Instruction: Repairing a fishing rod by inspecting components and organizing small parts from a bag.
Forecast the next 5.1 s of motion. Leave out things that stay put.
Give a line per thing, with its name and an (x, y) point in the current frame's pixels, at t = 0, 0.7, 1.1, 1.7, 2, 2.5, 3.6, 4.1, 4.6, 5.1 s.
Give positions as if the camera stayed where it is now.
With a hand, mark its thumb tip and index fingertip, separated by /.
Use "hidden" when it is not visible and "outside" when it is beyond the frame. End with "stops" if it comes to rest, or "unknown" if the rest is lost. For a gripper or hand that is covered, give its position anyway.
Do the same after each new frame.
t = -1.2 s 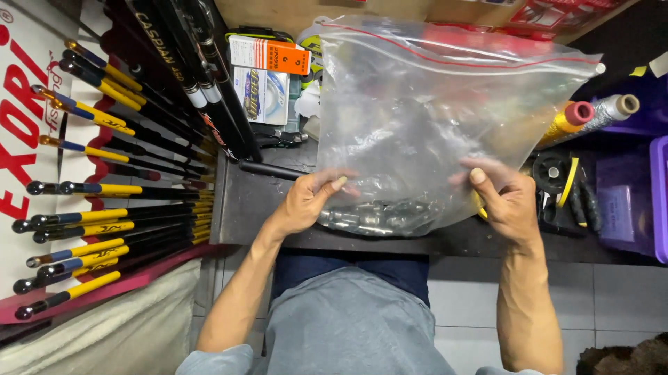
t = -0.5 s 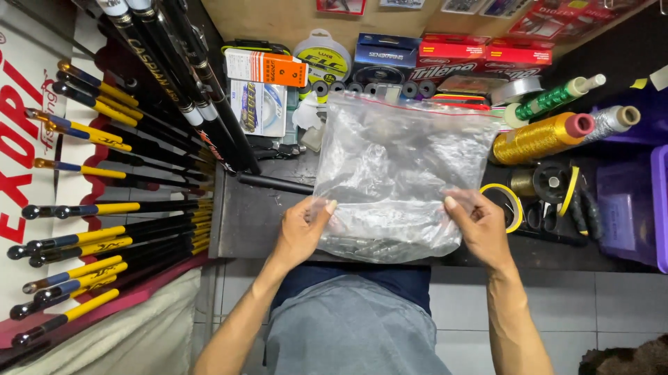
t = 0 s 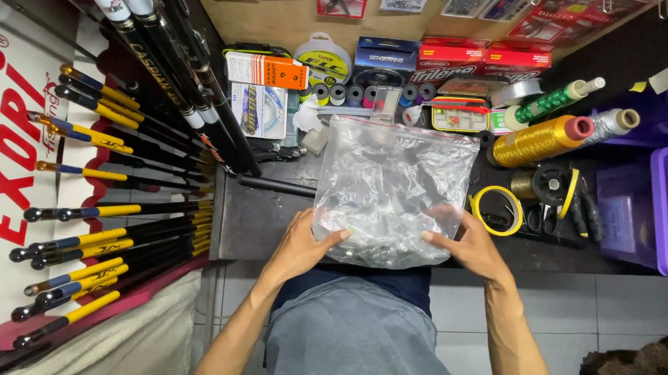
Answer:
clear zip bag of small metal parts: (392, 192) (390, 197) (398, 204) (394, 211) (390, 211) (388, 211) (388, 221) (384, 225) (382, 238) (381, 244)
left hand: (351, 233)/(331, 224) (348, 236)/(338, 220) (349, 244)/(345, 234) (347, 253)/(343, 247) (336, 231)/(337, 244) (333, 232)/(330, 243) (330, 233)/(347, 219) (365, 268)/(365, 225) (363, 281)/(372, 225) (360, 279)/(370, 226)
right hand: (424, 236)/(430, 208) (422, 231)/(429, 230) (433, 243)/(435, 247) (440, 240)/(432, 233) (436, 235)/(434, 229) (427, 226)/(433, 221) (432, 227)/(468, 211) (383, 257)/(401, 210) (383, 280)/(390, 225) (383, 280)/(385, 225)

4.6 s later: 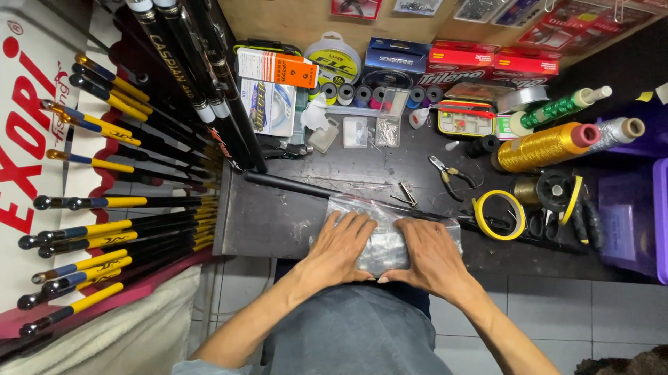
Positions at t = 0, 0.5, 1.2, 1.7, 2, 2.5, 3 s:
clear zip bag of small metal parts: (386, 237) (385, 244) (385, 248) (395, 235) (391, 238) (413, 248) outside
left hand: (365, 280)/(376, 224) (362, 278)/(374, 225) (367, 272)/(379, 220) (368, 241)/(328, 196) (398, 233)/(392, 221) (412, 227)/(395, 217) (360, 229)/(360, 218)
right hand: (386, 280)/(394, 225) (385, 279)/(389, 225) (393, 278)/(394, 234) (400, 262)/(405, 231) (389, 268)/(394, 231) (414, 262)/(418, 220) outside

